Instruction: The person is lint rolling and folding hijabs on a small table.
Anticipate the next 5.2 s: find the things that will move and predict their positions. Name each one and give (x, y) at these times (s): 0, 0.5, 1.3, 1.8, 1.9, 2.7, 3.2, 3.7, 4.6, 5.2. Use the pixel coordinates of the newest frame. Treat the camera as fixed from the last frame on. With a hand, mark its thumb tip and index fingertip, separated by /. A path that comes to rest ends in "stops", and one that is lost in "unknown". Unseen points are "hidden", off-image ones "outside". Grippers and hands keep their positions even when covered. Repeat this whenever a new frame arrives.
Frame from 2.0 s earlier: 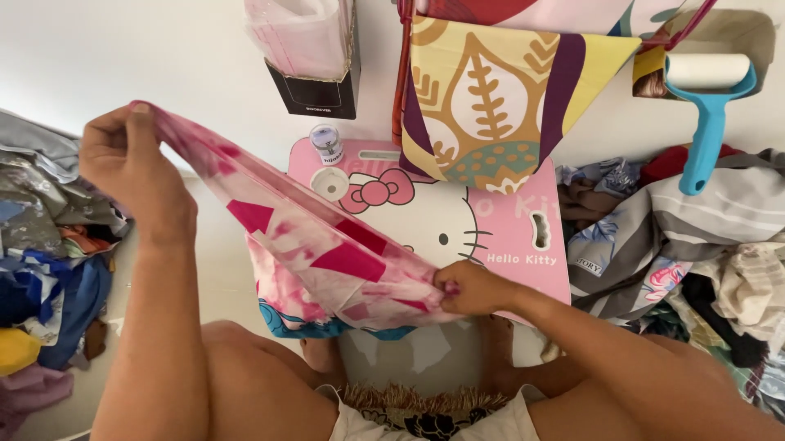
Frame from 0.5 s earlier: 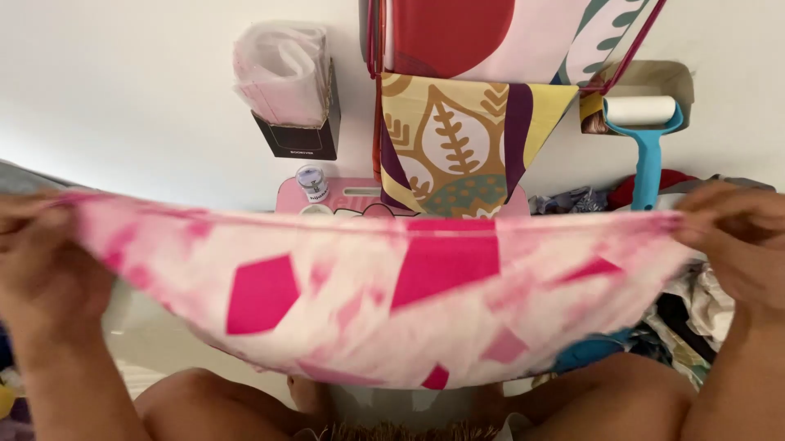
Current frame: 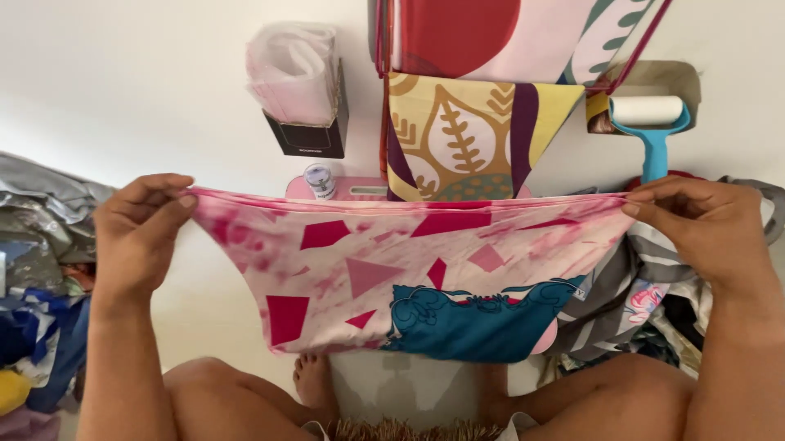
pink and teal patterned hijab: (411, 272) (421, 278) (409, 270) (413, 270) (415, 272) (414, 276) (411, 283) (414, 280) (410, 313) (398, 299)
left hand: (186, 205)/(188, 181) (214, 219)/(220, 208) (175, 196)/(172, 179) (195, 209)/(207, 195) (198, 212)/(207, 194) (206, 206)/(208, 197) (198, 227)/(204, 198) (175, 224)/(178, 216) (236, 256)/(229, 243) (293, 264)/(289, 248)
right hand: (635, 208)/(637, 198) (625, 189)/(630, 180) (648, 191)/(649, 185) (637, 196)/(642, 187) (638, 193)/(644, 186) (632, 214)/(629, 196) (628, 212)/(626, 205) (654, 202)/(661, 200) (600, 247)/(607, 248) (504, 250)/(508, 254)

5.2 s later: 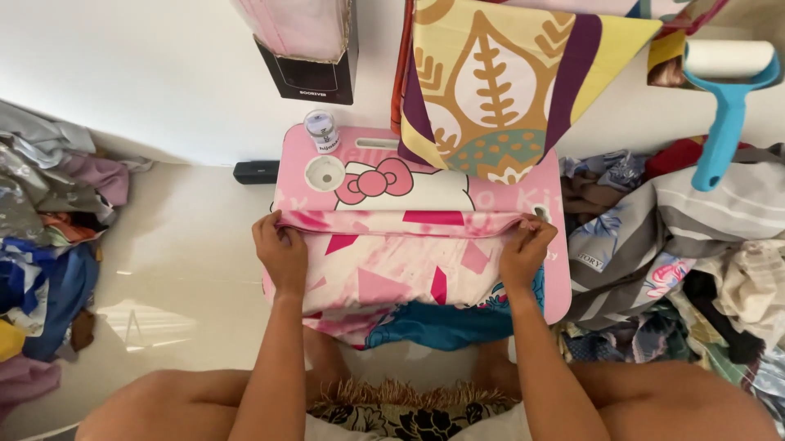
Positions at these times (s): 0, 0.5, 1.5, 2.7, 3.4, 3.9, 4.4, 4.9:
pink and teal patterned hijab: (405, 272) (410, 234) (410, 247) (402, 239) (406, 230) (407, 230) (408, 223) (406, 223)
left hand: (288, 230)/(282, 212) (291, 170)/(295, 153) (296, 209)/(297, 202) (328, 229)/(313, 206) (330, 186)/(319, 168) (345, 230)/(335, 203) (345, 215)/(331, 180) (340, 243)/(325, 212)
right hand: (525, 222)/(529, 226) (527, 171)/(530, 167) (515, 200)/(521, 192) (484, 226)/(503, 203) (477, 198)/(502, 169) (478, 232)/(491, 204) (479, 214)/(494, 185) (471, 248)/(486, 213)

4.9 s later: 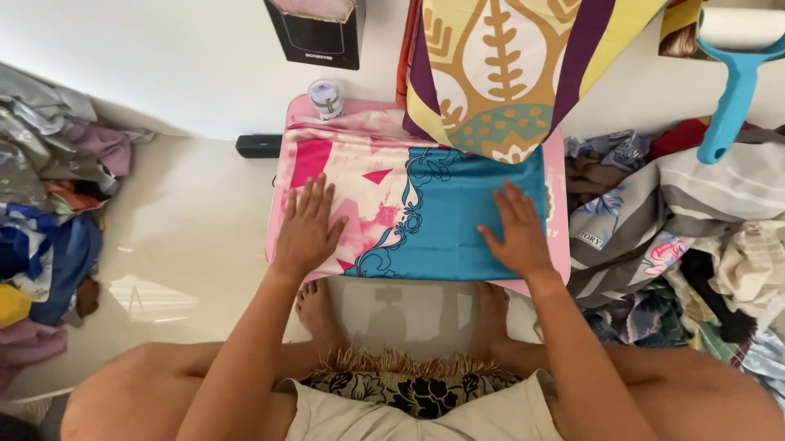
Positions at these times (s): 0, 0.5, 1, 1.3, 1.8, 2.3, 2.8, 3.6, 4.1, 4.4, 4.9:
pink and teal patterned hijab: (413, 200) (413, 203) (418, 208) (417, 205) (417, 212) (417, 212) (417, 212) (417, 212) (415, 217) (416, 221) (421, 223)
left hand: (346, 219)/(331, 187) (294, 243)/(275, 232) (285, 244)/(282, 240) (285, 258)/(278, 245) (341, 231)/(324, 207) (346, 240)/(320, 208) (342, 238)/(318, 203) (299, 298)/(310, 226) (307, 305)/(309, 255) (302, 305)/(307, 265) (293, 300)/(297, 266)
right hand: (478, 228)/(495, 192) (543, 256)/(554, 259) (553, 251)/(558, 253) (547, 264)/(558, 258) (498, 238)/(524, 212) (490, 237)/(520, 209) (527, 232)/(571, 200) (549, 297)/(560, 221) (523, 306)/(528, 265) (541, 304)/(540, 273) (560, 295)/(551, 278)

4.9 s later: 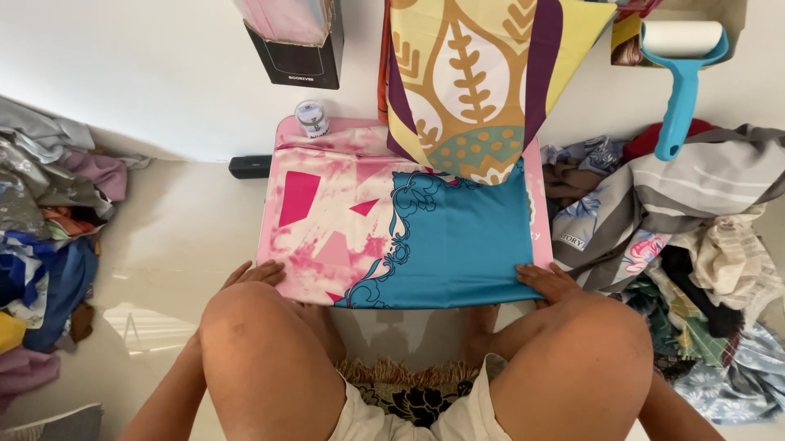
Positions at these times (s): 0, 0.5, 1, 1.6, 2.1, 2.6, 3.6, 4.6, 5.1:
pink and teal patterned hijab: (400, 229) (398, 219) (397, 199) (395, 203) (395, 218) (396, 217) (391, 204) (391, 214) (391, 214)
left hand: (279, 308)/(282, 275) (269, 289)/(274, 278) (276, 199)/(273, 196) (273, 229)/(260, 204) (266, 258)/(251, 236) (278, 225)/(280, 215) (269, 182)/(267, 170) (218, 205)/(206, 181) (122, 219)/(94, 191)
right hand: (536, 294)/(527, 278) (543, 287)/(534, 284) (520, 199)/(522, 197) (519, 245)/(514, 229) (527, 266)/(523, 255) (514, 236)/(512, 223) (517, 200)/(522, 190) (576, 213)/(573, 189) (602, 201)/(596, 168)

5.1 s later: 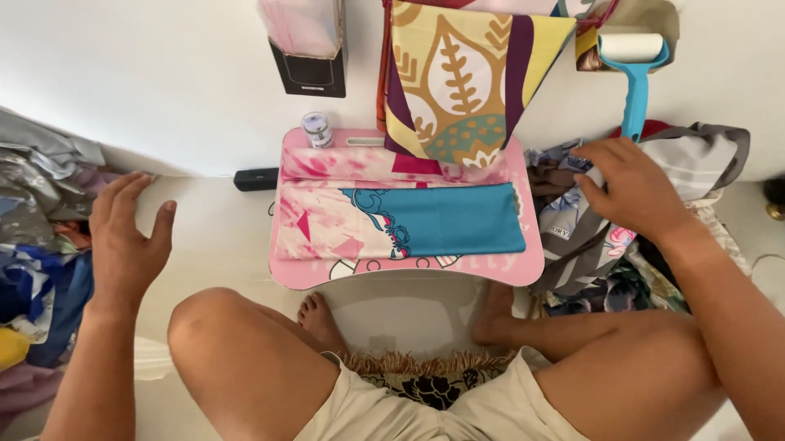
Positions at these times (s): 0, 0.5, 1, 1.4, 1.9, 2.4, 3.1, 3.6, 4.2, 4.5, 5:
blue-handled lint roller: (635, 71) (635, 71) (635, 71) (635, 71) (635, 71) (635, 71) (635, 71) (642, 84) (703, 72) (497, 162) (448, 212)
left hand: (168, 206)/(146, 180) (182, 200)/(156, 173) (275, 177)/(254, 134) (337, 212)/(323, 183) (365, 224)/(348, 199) (357, 231)/(339, 204) (336, 221)/(309, 204) (346, 211)/(319, 175) (366, 237)/(365, 214) (375, 241)/(380, 213) (375, 253)/(376, 206)
right hand: (584, 181)/(577, 153) (549, 199)/(538, 173) (502, 230)/(490, 201) (478, 225)/(484, 193) (448, 226)/(460, 197) (454, 228)/(472, 197) (464, 225)/(482, 197) (639, 112)/(667, 88) (694, 102)/(716, 91) (517, 169)/(518, 151) (465, 210)/(462, 201)

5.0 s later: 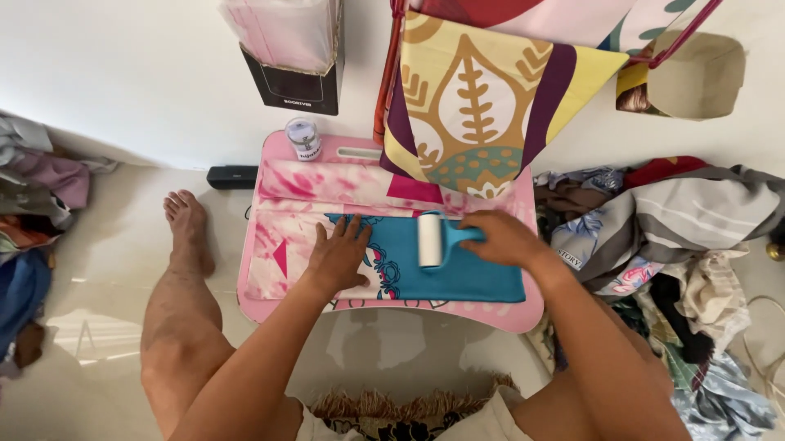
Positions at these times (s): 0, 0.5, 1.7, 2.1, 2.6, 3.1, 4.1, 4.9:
blue-handled lint roller: (446, 239) (499, 247) (415, 230) (308, 220) (396, 251) (310, 257) (293, 249) (384, 220)
left hand: (362, 284)/(366, 229) (362, 284)/(364, 232) (438, 336)/(457, 299) (443, 320)/(453, 290) (441, 323)/(452, 293) (438, 321)/(449, 292) (412, 322)/(427, 296) (332, 253)/(336, 227)
right hand: (467, 245)/(463, 233) (521, 260)/(518, 245) (432, 243)/(427, 224) (317, 233)/(317, 218) (404, 264)/(404, 244) (316, 269)/(313, 253) (301, 260)/(296, 244) (394, 232)/(389, 216)

